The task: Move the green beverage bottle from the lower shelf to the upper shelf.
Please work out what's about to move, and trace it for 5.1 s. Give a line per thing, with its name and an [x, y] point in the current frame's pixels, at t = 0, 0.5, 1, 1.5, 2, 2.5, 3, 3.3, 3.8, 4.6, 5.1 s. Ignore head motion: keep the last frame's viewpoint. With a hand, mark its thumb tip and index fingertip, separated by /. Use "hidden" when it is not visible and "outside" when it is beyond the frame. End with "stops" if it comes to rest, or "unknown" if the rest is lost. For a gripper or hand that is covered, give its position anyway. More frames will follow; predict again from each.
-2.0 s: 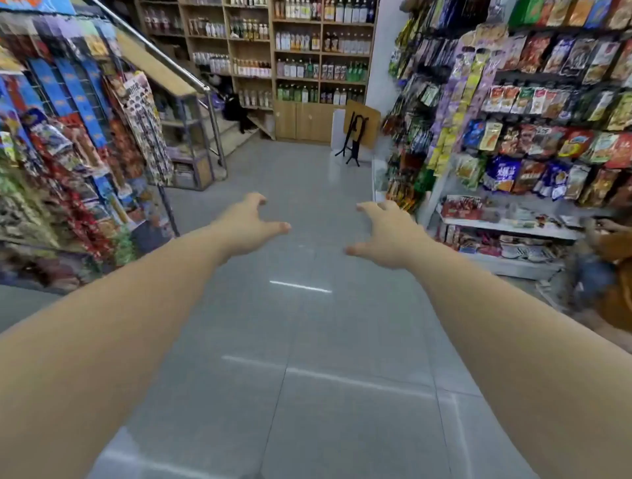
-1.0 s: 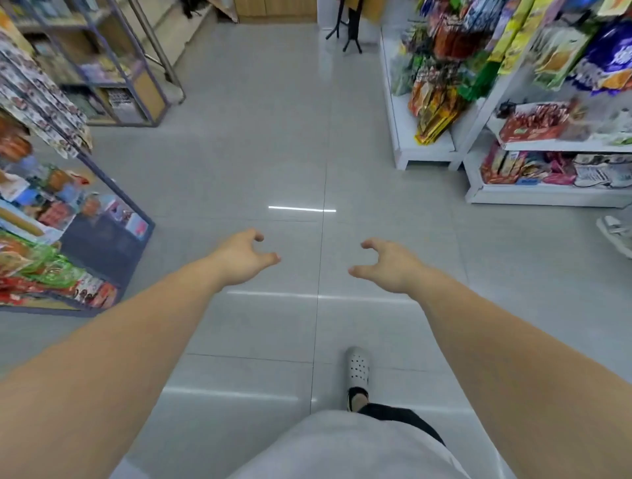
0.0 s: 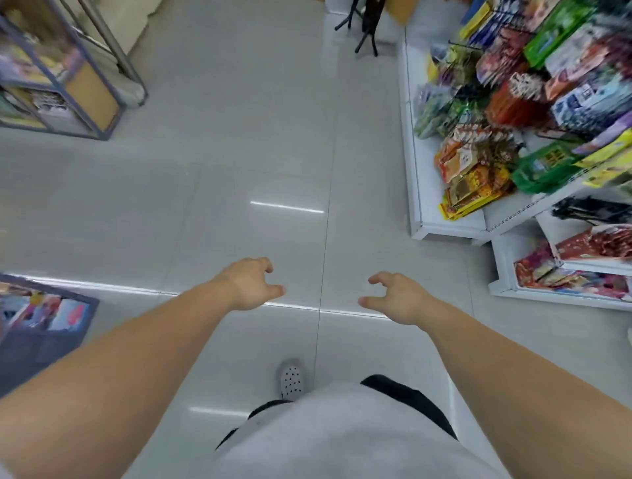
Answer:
left hand: [284, 287]/[269, 268] [296, 146]/[281, 144] [299, 49]/[287, 53] outside outside outside outside outside outside outside outside
right hand: [359, 300]/[369, 281] [362, 153]/[369, 152] [346, 55]/[352, 60] outside outside outside outside outside outside outside outside

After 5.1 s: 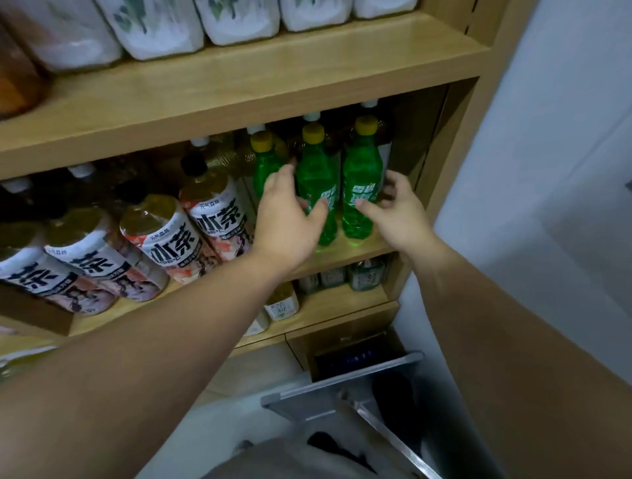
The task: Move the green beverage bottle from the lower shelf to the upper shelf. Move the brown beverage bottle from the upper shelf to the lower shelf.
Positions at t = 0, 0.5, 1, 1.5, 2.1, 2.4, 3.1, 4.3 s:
green soda bottle with yellow cap: [317, 186] [325, 178] [335, 211] [320, 171] hidden hidden outside outside
green soda bottle with yellow cap: [361, 181] [362, 183] [379, 207] [409, 149] hidden hidden outside hidden
left hand: [324, 195]/[290, 160] [340, 187]/[319, 182] [354, 215]/[323, 180] [360, 172]/[324, 119] unknown
right hand: [355, 200]/[382, 171] [347, 203]/[364, 176] [361, 230]/[382, 195] [375, 197]/[399, 128] unknown

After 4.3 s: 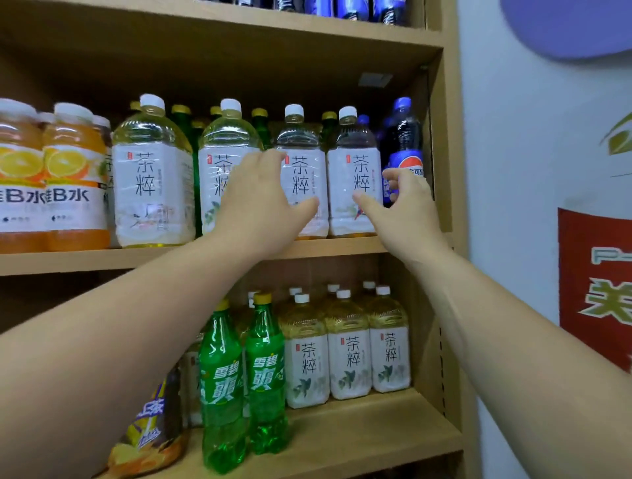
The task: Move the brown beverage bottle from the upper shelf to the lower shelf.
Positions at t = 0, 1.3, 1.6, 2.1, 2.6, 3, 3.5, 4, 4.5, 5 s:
brown tea bottle with white label: [299, 176] [302, 173] [303, 173] [313, 173] [348, 163] [367, 359] outside outside outside outside
brown tea bottle with white label: [353, 176] [360, 170] [378, 163] [434, 197] [447, 293] outside outside outside outside outside
left hand: [315, 194]/[282, 150] [312, 196]/[279, 167] [313, 197]/[276, 160] [321, 196]/[286, 161] [359, 195]/[326, 162] [368, 401]/[336, 333] outside outside outside outside
right hand: [356, 191]/[380, 172] [352, 193]/[376, 176] [368, 196]/[396, 170] [423, 224]/[442, 202] [448, 329]/[458, 296] outside outside outside outside outside

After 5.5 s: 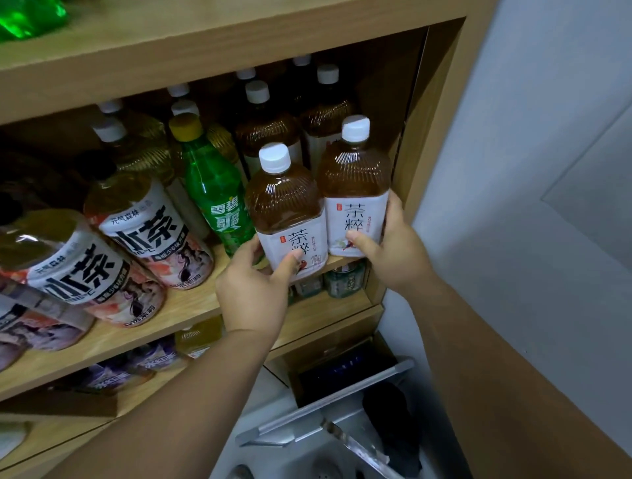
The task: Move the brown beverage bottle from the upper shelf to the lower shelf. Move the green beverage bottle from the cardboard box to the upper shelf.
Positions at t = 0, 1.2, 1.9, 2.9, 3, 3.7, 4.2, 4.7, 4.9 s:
green soda bottle with yellow cap: [215, 188] [215, 188] [215, 188] [249, 279] [317, 358] hidden hidden hidden hidden
brown tea bottle with white label: [286, 217] [288, 182] [298, 170] [298, 170] [298, 170] [298, 170] hidden hidden hidden
brown tea bottle with white label: [354, 193] [352, 159] [357, 162] [357, 162] [357, 162] [357, 162] hidden hidden hidden
silver metal tray: [328, 415] [328, 415] [328, 415] [328, 415] [328, 415] [325, 410] [329, 403] [358, 392] [340, 395]
left hand: [294, 247]/[270, 237] [292, 225]/[268, 210] [245, 240]/[237, 224] [235, 228]/[237, 204] [264, 252]/[279, 242] [327, 363]/[329, 352] [335, 389]/[337, 391] [318, 415]/[320, 410] [301, 412]/[304, 406]
right hand: [350, 232]/[377, 188] [352, 233]/[363, 191] [306, 218]/[304, 195] [244, 195]/[232, 150] [255, 234]/[245, 219] [392, 381]/[396, 359] [382, 385]/[378, 374] [378, 399]/[377, 377] [373, 397]/[376, 376]

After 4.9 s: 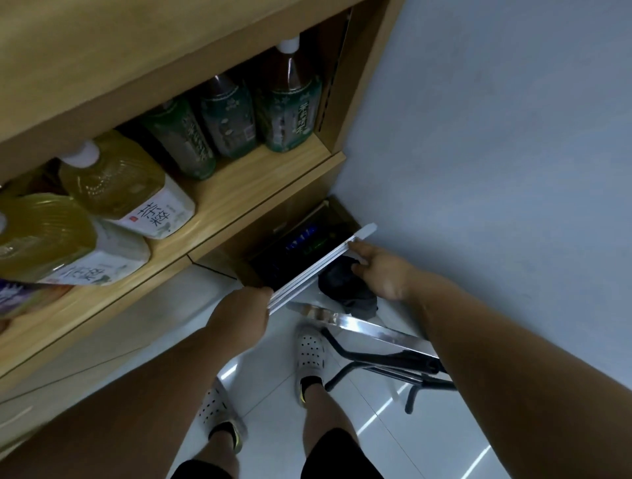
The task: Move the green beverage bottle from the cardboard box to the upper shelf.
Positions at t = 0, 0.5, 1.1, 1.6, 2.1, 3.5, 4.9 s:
silver metal tray: [311, 273] [224, 342] [142, 382] [80, 399] [71, 396] [221, 433] [221, 433]
wooden folding table: [380, 334] [380, 334] [380, 334] [380, 334] [380, 334] [528, 428] [590, 438]
left hand: [267, 303]/[269, 296] [182, 352]/[186, 335] [91, 407]/[103, 393] [8, 430]/[24, 413] [43, 447]/[9, 404] [381, 354]/[370, 347] [480, 312]/[461, 286]
right hand: [353, 264]/[350, 240] [241, 299]/[250, 273] [188, 360]/[190, 339] [134, 367]/[128, 331] [133, 373]/[131, 318] [457, 407]/[501, 425] [560, 394]/[595, 409]

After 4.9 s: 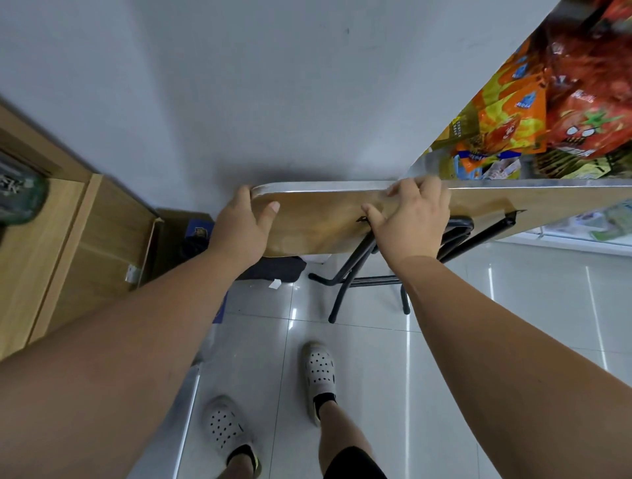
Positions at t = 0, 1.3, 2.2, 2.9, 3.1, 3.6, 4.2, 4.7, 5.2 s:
green soda bottle with yellow cap: hidden [199, 269] [199, 269] [205, 260] [193, 259] [116, 284] outside hidden hidden
wooden folding table: [449, 212] [329, 208] [329, 208] [329, 208] [329, 208] [329, 208] [329, 208] [329, 208] hidden
blue cardboard box: [186, 247] [157, 289] [140, 338] [168, 288] [167, 287] hidden hidden hidden hidden
black folded umbrella: [272, 269] [272, 269] [265, 269] [247, 281] [244, 278] [214, 290] [17, 451] [17, 451] hidden
left hand: [274, 201]/[258, 194] [197, 305]/[194, 302] [201, 262]/[193, 254] [216, 255]/[203, 240] [204, 249]/[188, 230] [140, 272]/[109, 249] outside unknown
right hand: [365, 206]/[391, 196] [198, 277]/[193, 259] [208, 276]/[203, 272] [209, 276]/[204, 273] [205, 270]/[201, 267] [201, 276]/[202, 266] outside unknown

